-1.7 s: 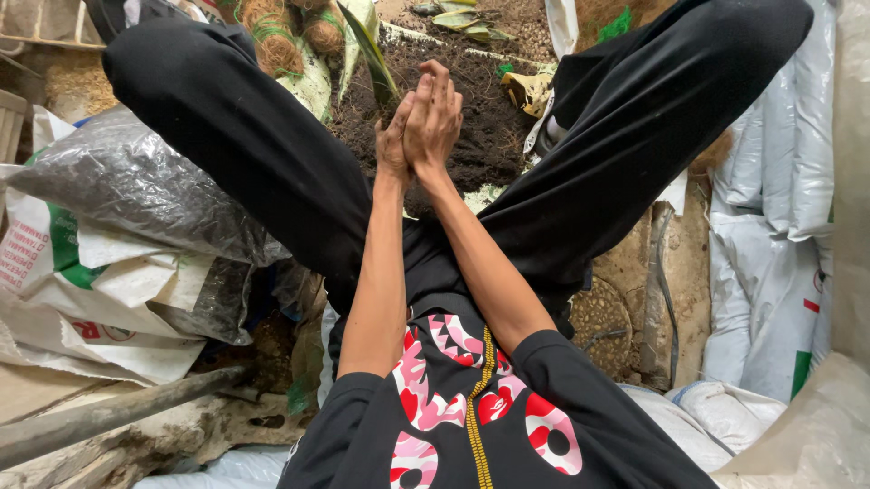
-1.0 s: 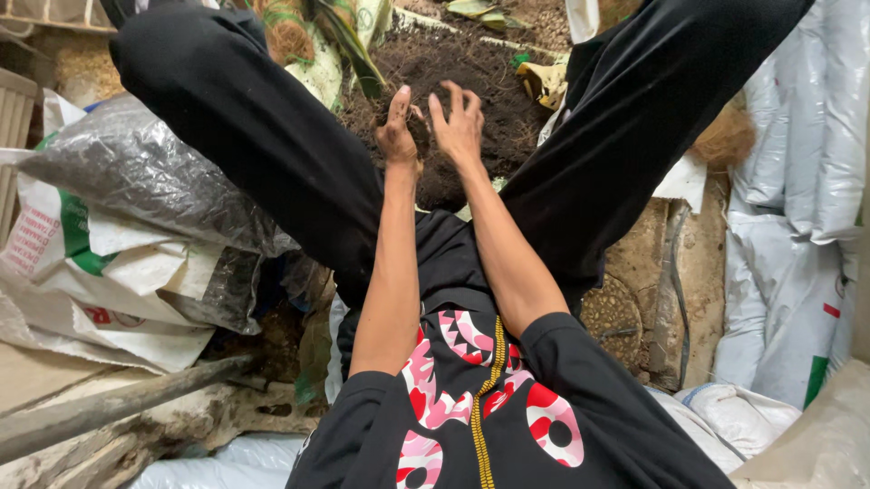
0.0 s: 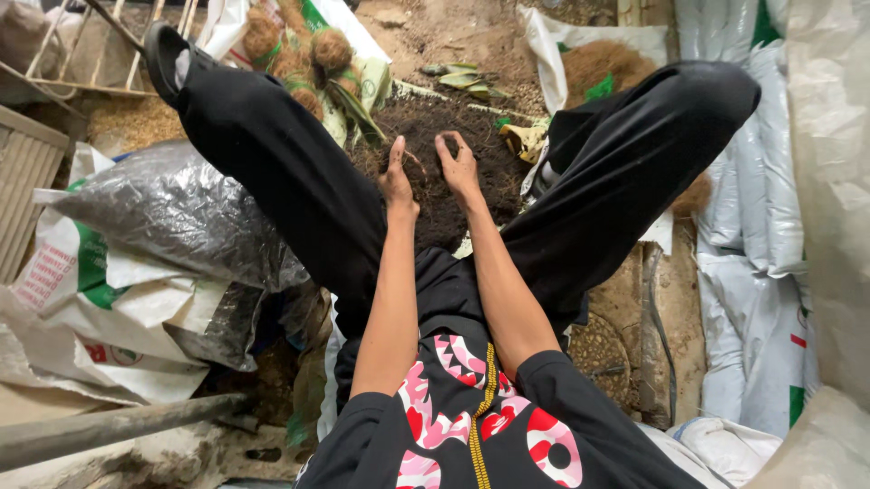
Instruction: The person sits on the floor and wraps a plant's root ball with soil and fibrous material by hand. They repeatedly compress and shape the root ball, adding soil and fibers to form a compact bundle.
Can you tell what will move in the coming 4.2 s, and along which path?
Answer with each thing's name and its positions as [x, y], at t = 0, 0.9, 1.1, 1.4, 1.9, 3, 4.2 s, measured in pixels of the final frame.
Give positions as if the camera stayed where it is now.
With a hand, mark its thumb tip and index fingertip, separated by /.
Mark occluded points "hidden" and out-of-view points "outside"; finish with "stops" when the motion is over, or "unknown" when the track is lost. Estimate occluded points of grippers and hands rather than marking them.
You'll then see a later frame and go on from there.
snake plant with soil root ball: [382, 147] [398, 148] [399, 140] [396, 145] [387, 151] [438, 152] [384, 148]
left hand: [399, 142]/[408, 152] [398, 143]/[413, 131] [409, 142]/[414, 133] [416, 146]/[415, 143] [405, 140]/[407, 137] [464, 150]/[445, 145] [401, 150]/[380, 150]
right hand: [438, 139]/[441, 137] [409, 155]/[408, 126] [417, 149]/[418, 120] [429, 143]/[424, 124] [418, 149]/[419, 121] [463, 129]/[441, 153] [433, 156]/[442, 149]

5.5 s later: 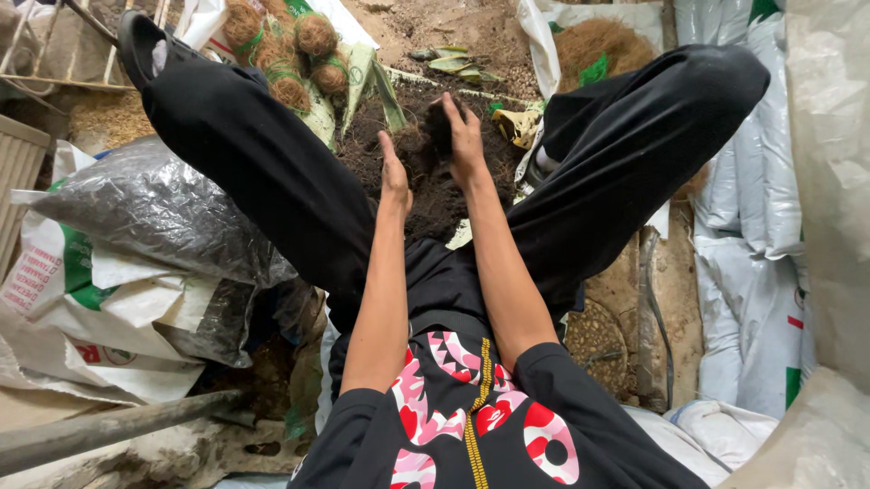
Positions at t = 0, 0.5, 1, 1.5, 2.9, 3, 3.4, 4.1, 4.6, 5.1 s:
snake plant with soil root ball: [402, 133] [396, 133] [394, 132] [393, 130] [444, 111] [437, 113] [432, 122] [434, 133] [406, 110] [401, 120]
left hand: [383, 133]/[386, 133] [374, 141]/[411, 132] [369, 134]/[402, 131] [395, 134]/[407, 128] [469, 101]/[455, 101] [465, 94]/[450, 98] [456, 105]/[446, 108] [454, 111]/[441, 132] [427, 103]/[408, 102] [419, 118]/[392, 112]
right hand: [447, 98]/[437, 105] [414, 102]/[398, 106] [438, 102]/[433, 91] [406, 119]/[407, 105] [483, 76]/[448, 113] [488, 86]/[447, 111] [480, 94]/[438, 112] [473, 99]/[430, 116] [442, 100]/[435, 88] [401, 161]/[425, 135]

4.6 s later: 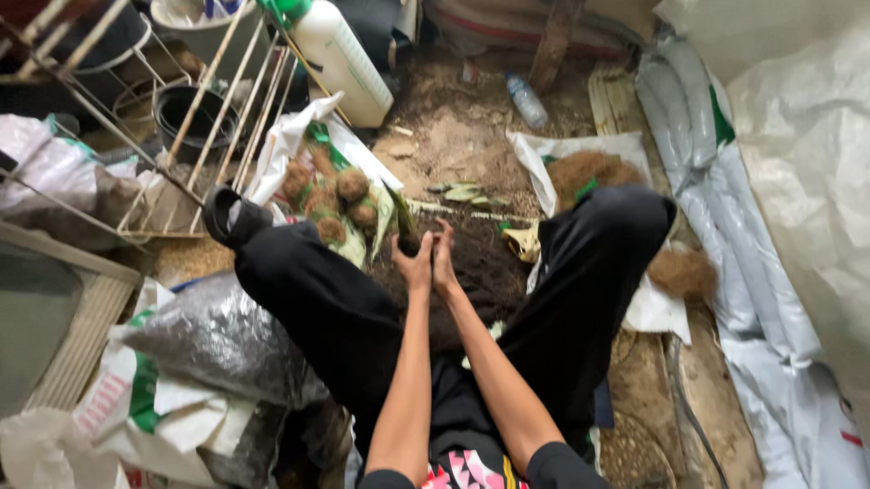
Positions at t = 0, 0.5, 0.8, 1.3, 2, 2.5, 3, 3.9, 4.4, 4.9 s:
snake plant with soil root ball: [409, 239] [407, 244] [404, 243] [413, 235] [408, 244] [415, 249] [409, 254] [410, 255] [385, 261] [378, 266]
left hand: [427, 233]/[411, 231] [422, 242]/[398, 237] [420, 244]/[402, 239] [422, 232]/[409, 231] [418, 241]/[420, 235] [419, 247]/[428, 239] [418, 252]/[422, 250] [422, 252]/[428, 249] [401, 253]/[403, 248] [390, 253]/[389, 249]
right hand: [441, 230]/[435, 217] [408, 278]/[429, 252] [416, 294]/[424, 287] [444, 222]/[450, 230] [426, 249]/[430, 226] [426, 251]/[421, 235] [430, 251]/[422, 236] [434, 246]/[426, 235] [440, 241]/[440, 234] [401, 333]/[408, 307]

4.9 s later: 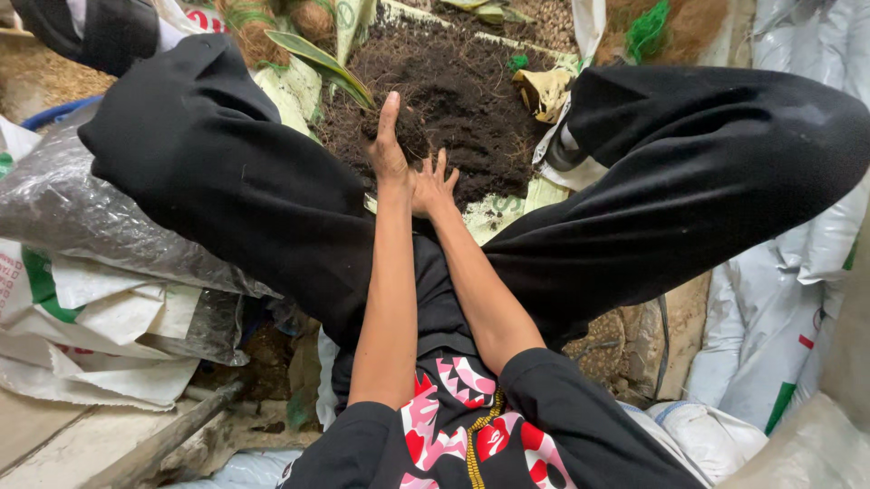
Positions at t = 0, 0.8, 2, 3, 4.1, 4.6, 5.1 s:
snake plant with soil root ball: [375, 117] [404, 85] [418, 121] [465, 129] [462, 112] [390, 130] [396, 134]
left hand: [392, 100]/[391, 93] [388, 91]/[395, 67] [442, 139]/[440, 124] [450, 135]/[454, 114] [450, 127]/[443, 108] [415, 127]/[397, 119] [431, 133]/[411, 120]
right hand: [396, 197]/[405, 165] [502, 50]/[501, 49] [457, 120]/[444, 95] [506, 87]/[430, 77] [504, 87]/[455, 84] [444, 120]/[463, 105] [435, 202]/[428, 168]

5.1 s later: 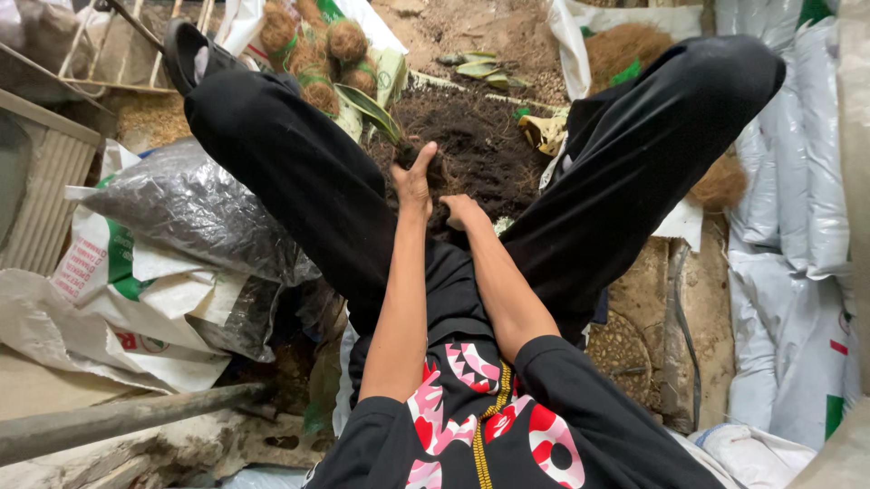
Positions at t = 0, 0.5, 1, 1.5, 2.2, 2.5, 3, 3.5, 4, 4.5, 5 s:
snake plant with soil root ball: [406, 151] [419, 144] [422, 146] [419, 148] [402, 151] [399, 153] [406, 147] [415, 147] [418, 149] [407, 151] [433, 135]
left hand: [433, 147]/[418, 141] [407, 134]/[432, 137] [428, 141]/[445, 132] [424, 149]/[437, 143] [415, 144]/[424, 140] [424, 154]/[426, 150] [394, 144]/[416, 133] [399, 145]/[429, 138] [396, 142]/[429, 136] [409, 146]/[433, 136] [431, 135]/[440, 142]
right hand: [444, 226]/[437, 198] [454, 115]/[450, 113] [439, 121]/[432, 118] [434, 128]/[434, 110] [423, 228]/[424, 186] [438, 237]/[426, 204] [467, 120]/[466, 114] [440, 133]/[431, 120] [425, 130]/[422, 119] [412, 144]/[412, 119] [463, 114]/[420, 119]

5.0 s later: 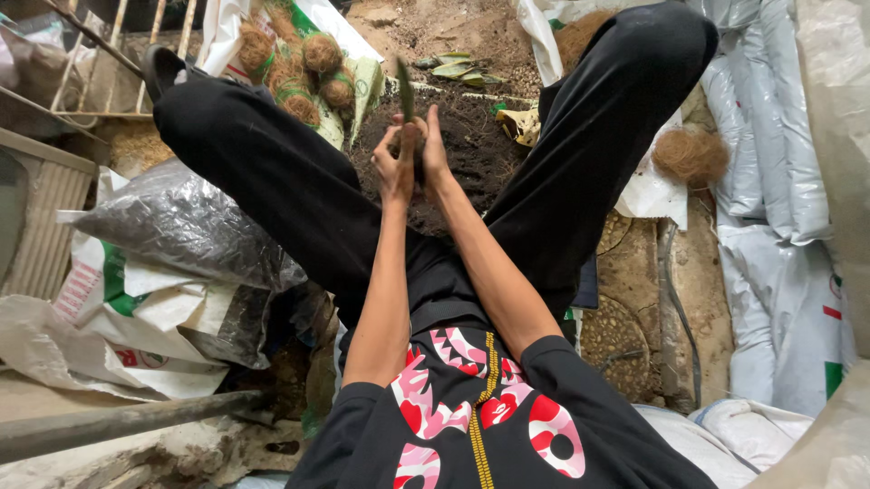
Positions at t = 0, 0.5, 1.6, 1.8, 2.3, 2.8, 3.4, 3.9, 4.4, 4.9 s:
snake plant with soil root ball: [409, 132] [431, 133] [383, 164] [378, 163] [386, 156] [405, 153] [395, 150] [390, 142] [388, 159] [382, 159]
left hand: [406, 132]/[417, 139] [416, 122]/[412, 108] [358, 176]/[379, 160] [358, 174]/[365, 169] [365, 154]/[396, 150] [375, 150]/[410, 138] [378, 148]/[411, 134] [383, 148]/[405, 138] [356, 158]/[395, 145] [351, 157]/[382, 148]
right hand: [436, 109]/[396, 118] [431, 112]/[415, 127] [400, 177]/[423, 148] [401, 208]/[405, 181] [461, 135]/[449, 134] [424, 98]/[411, 101] [396, 121]/[382, 122] [392, 128]/[395, 115] [419, 117]/[401, 118] [446, 123]/[443, 118]

